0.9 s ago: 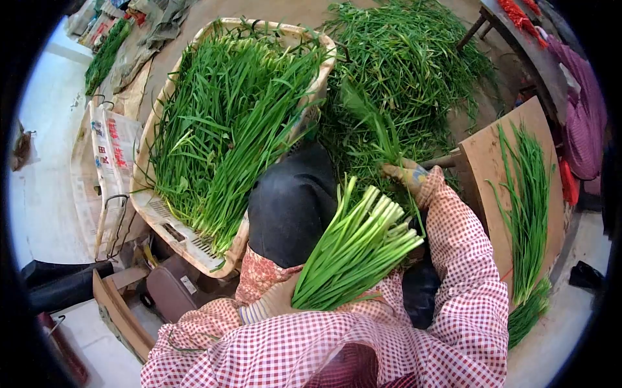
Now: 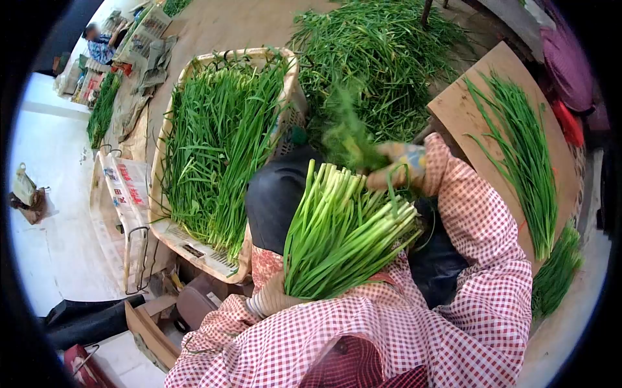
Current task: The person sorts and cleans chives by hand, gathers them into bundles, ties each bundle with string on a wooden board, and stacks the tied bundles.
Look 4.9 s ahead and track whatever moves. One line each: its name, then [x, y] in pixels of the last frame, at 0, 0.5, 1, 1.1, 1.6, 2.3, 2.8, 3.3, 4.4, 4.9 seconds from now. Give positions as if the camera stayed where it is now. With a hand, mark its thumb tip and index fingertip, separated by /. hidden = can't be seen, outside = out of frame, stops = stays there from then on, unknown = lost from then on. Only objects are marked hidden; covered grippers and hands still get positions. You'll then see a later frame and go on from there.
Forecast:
bunch of chives with pale stems: [340, 236] [339, 237] [339, 235] [337, 234] [315, 232] [309, 229] [309, 229] [316, 226] [305, 230] [370, 254]
handful of loose chive leaf scraps: [360, 150] [373, 163] [369, 153] [371, 150] hidden hidden hidden hidden hidden hidden
left hand: [320, 301]/[321, 267] [326, 299]/[319, 260] [324, 299]/[309, 252] [319, 297]/[306, 252] [295, 299]/[303, 267] [295, 302]/[304, 272] [291, 300]/[301, 273] [292, 285]/[302, 259] [291, 289]/[297, 260] [315, 302]/[321, 267]
right hand: [366, 167]/[356, 154] [367, 214]/[360, 192] [364, 187]/[350, 167] [359, 174]/[350, 156] [380, 159]/[383, 143] [377, 202]/[368, 194] [390, 130]/[392, 130] [369, 170]/[356, 161] [397, 208]/[384, 204] [434, 168]/[390, 156]

